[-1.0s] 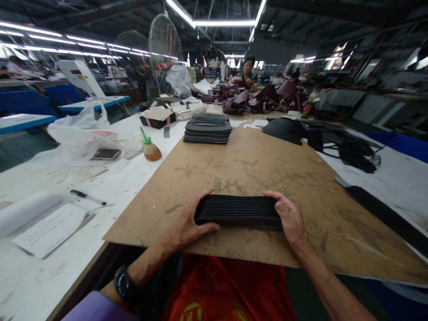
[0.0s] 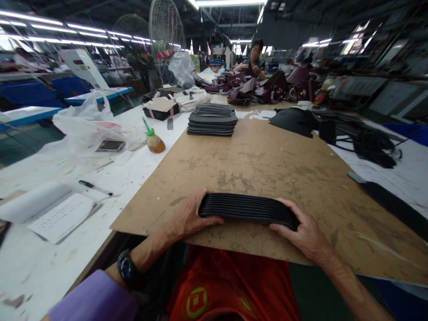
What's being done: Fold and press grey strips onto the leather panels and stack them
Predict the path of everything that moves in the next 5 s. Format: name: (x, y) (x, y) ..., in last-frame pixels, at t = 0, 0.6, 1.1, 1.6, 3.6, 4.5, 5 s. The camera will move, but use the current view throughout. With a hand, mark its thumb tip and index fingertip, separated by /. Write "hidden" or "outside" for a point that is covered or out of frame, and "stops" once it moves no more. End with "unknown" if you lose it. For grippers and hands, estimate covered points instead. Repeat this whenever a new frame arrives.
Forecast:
stack of grey-edged black leather panels: (247, 210) (242, 195) (210, 141) (210, 140) (212, 138) (211, 138) (208, 138)
left hand: (223, 221)/(214, 201) (211, 201)/(207, 189) (189, 133)/(190, 135) (189, 129)/(189, 131) (192, 132)/(189, 130) (192, 131)/(190, 130) (199, 152)/(197, 146)
right hand: (272, 223)/(272, 204) (266, 203)/(267, 190) (222, 139)/(223, 143) (221, 135)/(224, 137) (228, 143)/(233, 133) (229, 143)/(231, 135) (256, 139)/(250, 137)

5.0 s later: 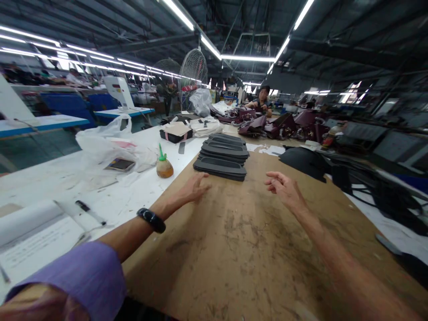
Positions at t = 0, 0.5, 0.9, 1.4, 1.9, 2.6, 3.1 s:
left hand: (210, 185)/(209, 176) (237, 276)/(235, 238) (276, 271)/(272, 243) (273, 265)/(270, 242) (272, 253)/(266, 260) stops
right hand: (272, 180)/(265, 176) (309, 248)/(296, 239) (318, 246)/(306, 255) (307, 241)/(300, 238) (317, 237)/(307, 251) (303, 240)/(299, 234) (308, 236)/(299, 232)

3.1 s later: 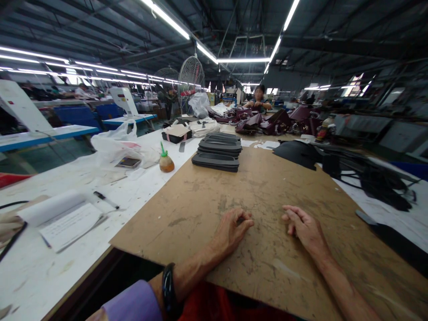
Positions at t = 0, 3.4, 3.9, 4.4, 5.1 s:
left hand: (252, 223)/(249, 227) (254, 235)/(259, 213) (255, 235)/(257, 213) (254, 236)/(258, 216) (260, 182)/(259, 174)

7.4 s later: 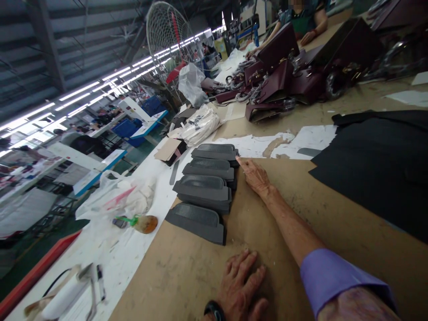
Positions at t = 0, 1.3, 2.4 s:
left hand: (262, 303)/(263, 270) (264, 305)/(266, 271) (268, 310)/(267, 272)
right hand: (249, 170)/(237, 158) (243, 181)/(229, 172) (236, 193)/(224, 191)

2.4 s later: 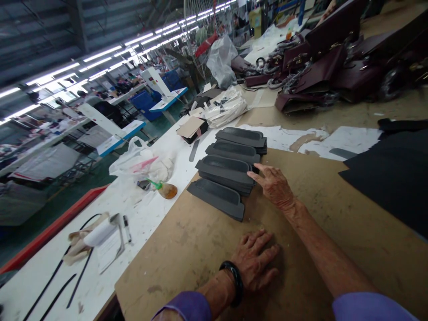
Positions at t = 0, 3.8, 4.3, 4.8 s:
pen with black grip: (127, 229) (127, 229) (127, 229) (132, 238)
left hand: (277, 276)/(279, 249) outside (127, 243)/(123, 241) (134, 253)/(135, 256)

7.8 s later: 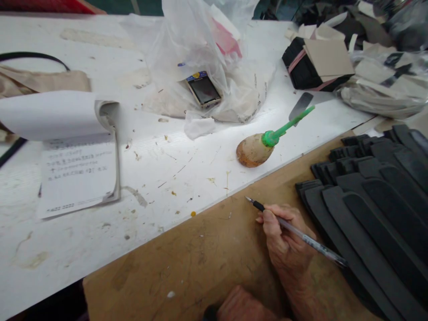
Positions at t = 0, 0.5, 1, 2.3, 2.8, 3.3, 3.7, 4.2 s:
pen with black grip: (296, 232) (304, 233) (318, 228) (217, 188) (247, 160) stops
right hand: (265, 214)/(264, 212) (272, 213)/(270, 215) (296, 214)/(293, 215) outside outside unknown

